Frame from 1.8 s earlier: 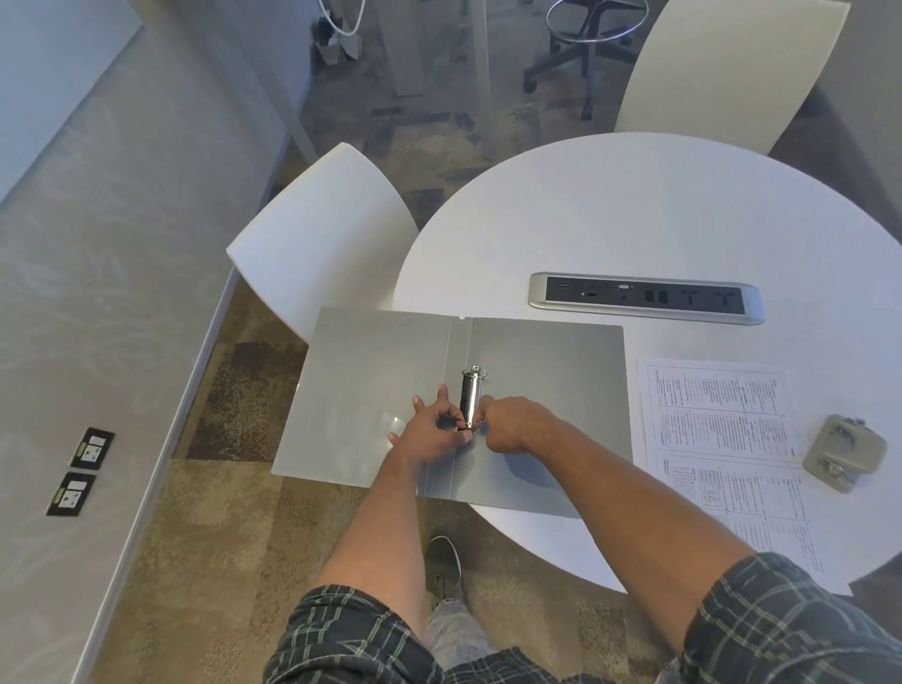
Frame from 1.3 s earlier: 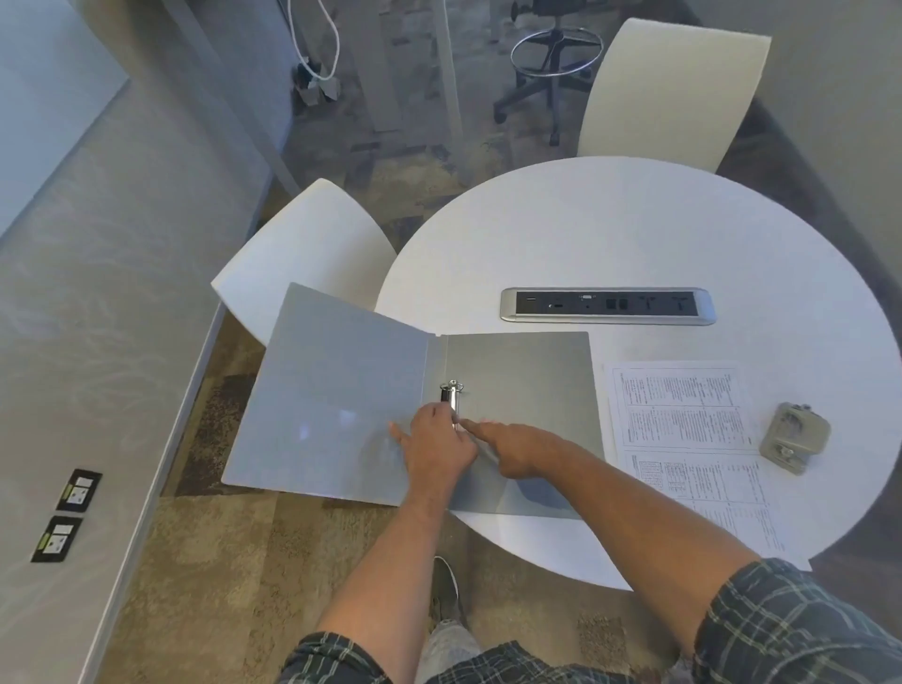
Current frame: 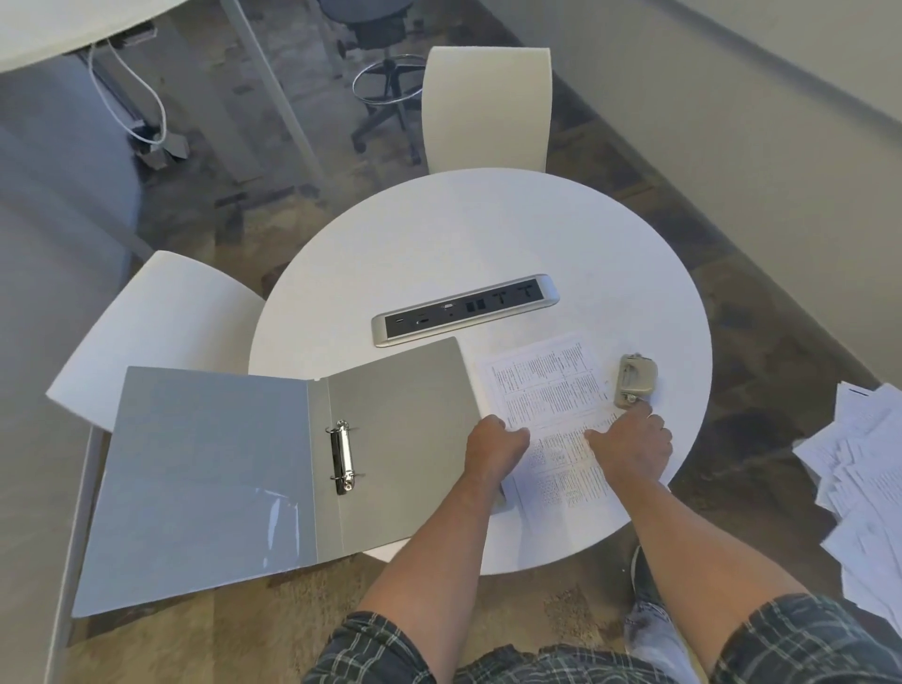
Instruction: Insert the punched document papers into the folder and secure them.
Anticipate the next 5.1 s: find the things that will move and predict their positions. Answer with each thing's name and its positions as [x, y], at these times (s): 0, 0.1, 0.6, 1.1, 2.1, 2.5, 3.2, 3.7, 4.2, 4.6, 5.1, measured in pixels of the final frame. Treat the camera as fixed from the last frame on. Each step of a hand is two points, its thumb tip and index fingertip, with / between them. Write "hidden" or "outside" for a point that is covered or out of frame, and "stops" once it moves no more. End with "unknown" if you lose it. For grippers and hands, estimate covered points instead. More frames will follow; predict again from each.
punched printed papers: [558, 434] [557, 434] [553, 428] [548, 397] [401, 433] [426, 427] [390, 440] [392, 443] [405, 439] stops
left hand: [522, 433]/[510, 436] [521, 433]/[509, 435] [515, 434]/[501, 438] [514, 398]/[482, 405] [460, 392]/[441, 372] [388, 408]/[375, 390] [327, 434]/[324, 438] [327, 423]/[329, 430] [339, 425]/[334, 426] [341, 431]/[322, 431] [348, 478]/[339, 479]
right hand: [586, 434]/[639, 418] [586, 434]/[639, 419] [583, 430]/[600, 421] [561, 391]/[574, 372] [439, 359]/[416, 377] [438, 401]/[428, 387] [414, 415]/[415, 407] [430, 426]/[440, 427] [445, 422]/[453, 425] [435, 428]/[438, 420] [432, 428]/[435, 420]

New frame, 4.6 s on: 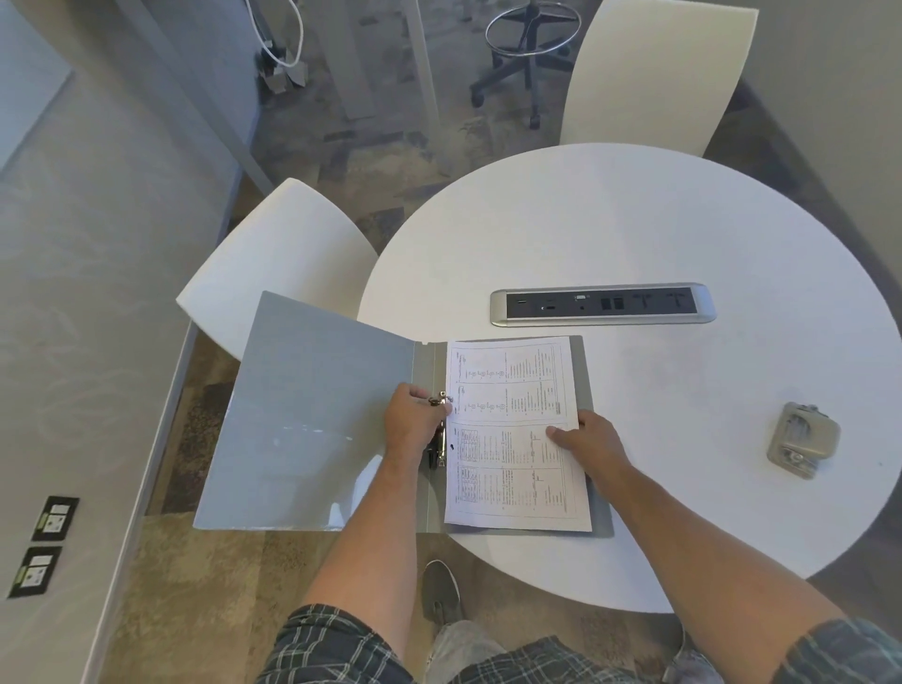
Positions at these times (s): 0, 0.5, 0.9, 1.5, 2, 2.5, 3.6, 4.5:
left hand: [451, 407]/[431, 402] [450, 457]/[440, 456] [442, 454]/[435, 455] [441, 450]/[435, 449] [444, 453]/[430, 449] [446, 463]/[440, 459] [430, 472]/[435, 472] [437, 451]/[444, 463]
right hand: [551, 430]/[555, 421] [549, 429]/[550, 420] [551, 436]/[554, 422] [556, 435]/[566, 422] [555, 443]/[567, 429] [557, 451]/[580, 413] [455, 501]/[453, 441] [463, 480]/[456, 441]

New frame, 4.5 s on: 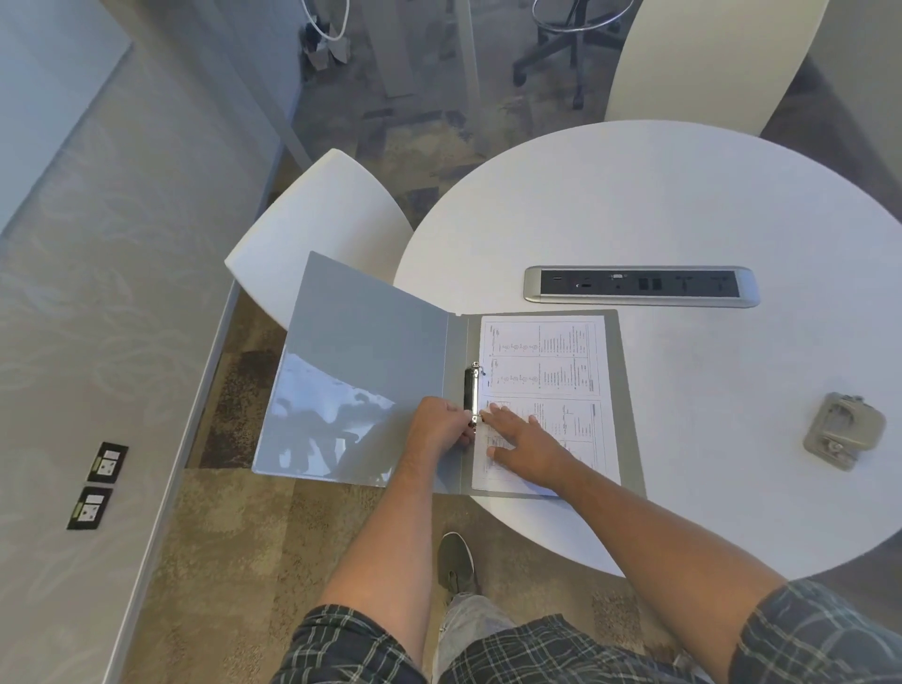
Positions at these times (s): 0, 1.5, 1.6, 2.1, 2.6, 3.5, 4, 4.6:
grey ring binder: [451, 395] [477, 420] stops
punched printed papers: [545, 402] [555, 403] [554, 403] [500, 394] [446, 411] [442, 408] [513, 383] [576, 397]
left hand: [465, 417]/[472, 428] [503, 422]/[496, 439] [505, 424]/[497, 438] [509, 349]/[471, 367] [409, 399]/[412, 392] [398, 392]/[389, 403] [517, 354]/[518, 370] [482, 402]/[486, 404]
right hand: [489, 446]/[483, 409] [576, 427]/[589, 415] [571, 418]/[579, 406] [484, 414]/[487, 406] [434, 432]/[423, 414] [485, 456]/[482, 420] [536, 389]/[513, 381] [616, 404]/[610, 400]

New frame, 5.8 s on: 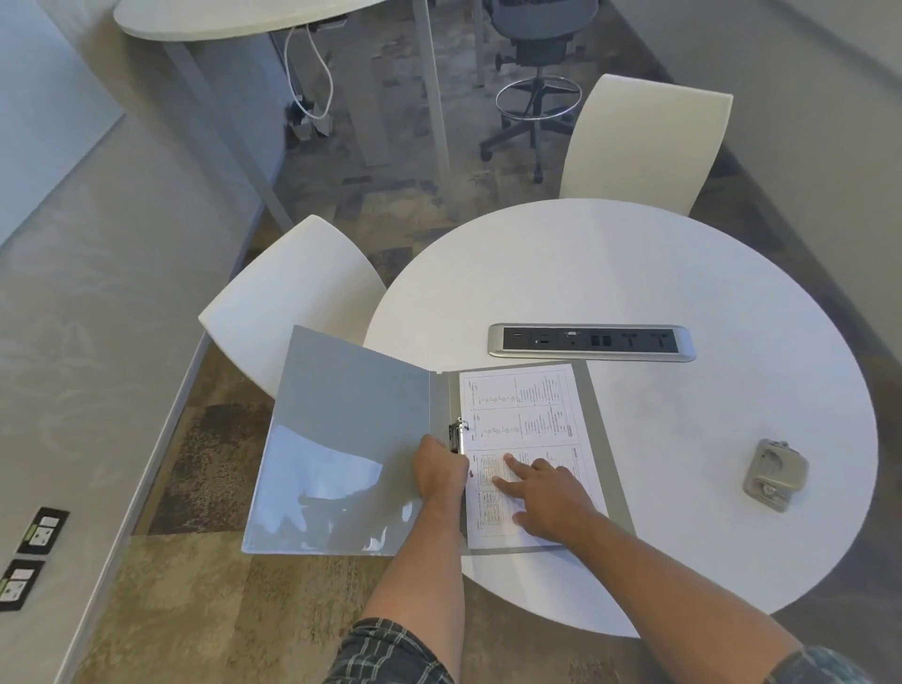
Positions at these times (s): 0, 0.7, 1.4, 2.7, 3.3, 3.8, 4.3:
left hand: [455, 467]/[452, 455] [458, 463]/[450, 453] [469, 459]/[468, 464] [469, 467]/[457, 478] [471, 471]/[457, 478] [470, 473]/[456, 475] [411, 405]/[403, 386]
right hand: [510, 508]/[492, 472] [510, 509]/[491, 470] [509, 502]/[488, 449] [470, 482]/[472, 443] [481, 489]/[484, 451] [476, 477]/[478, 440] [482, 485]/[468, 443]

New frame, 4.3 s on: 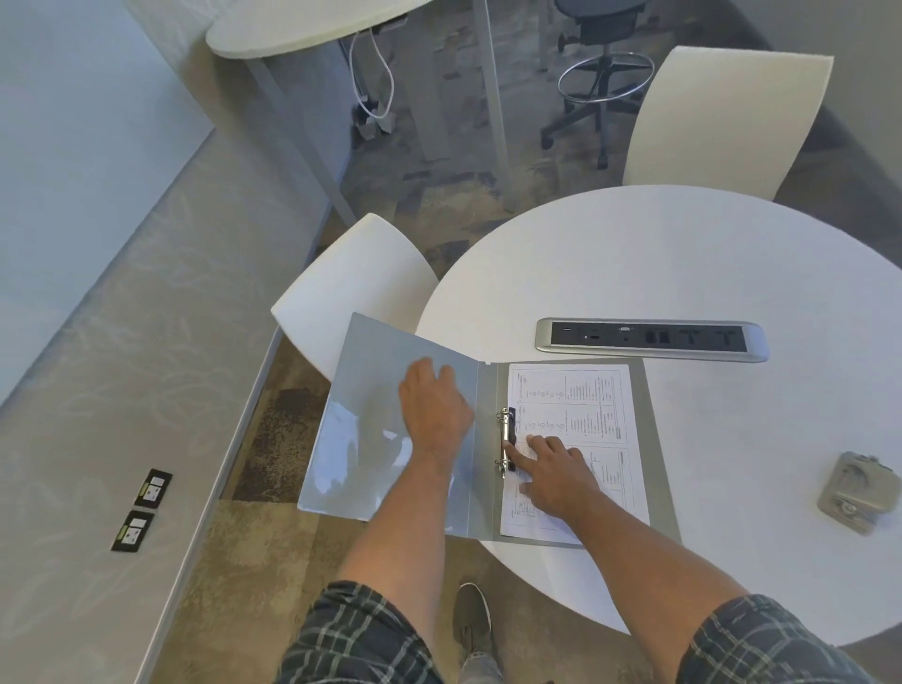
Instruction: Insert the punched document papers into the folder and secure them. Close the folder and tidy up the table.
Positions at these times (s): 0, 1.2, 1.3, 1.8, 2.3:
grey ring binder: [486, 444] [532, 455] [548, 446] [587, 450] [643, 467]
left hand: [454, 396]/[446, 378] [493, 370]/[484, 396] [522, 416]/[507, 422] [562, 495]/[514, 432] [606, 516]/[579, 446]
right hand: [523, 478]/[510, 436] [558, 403]/[543, 424] [596, 388]/[571, 427] [638, 473]/[659, 454] [725, 496]/[727, 448]

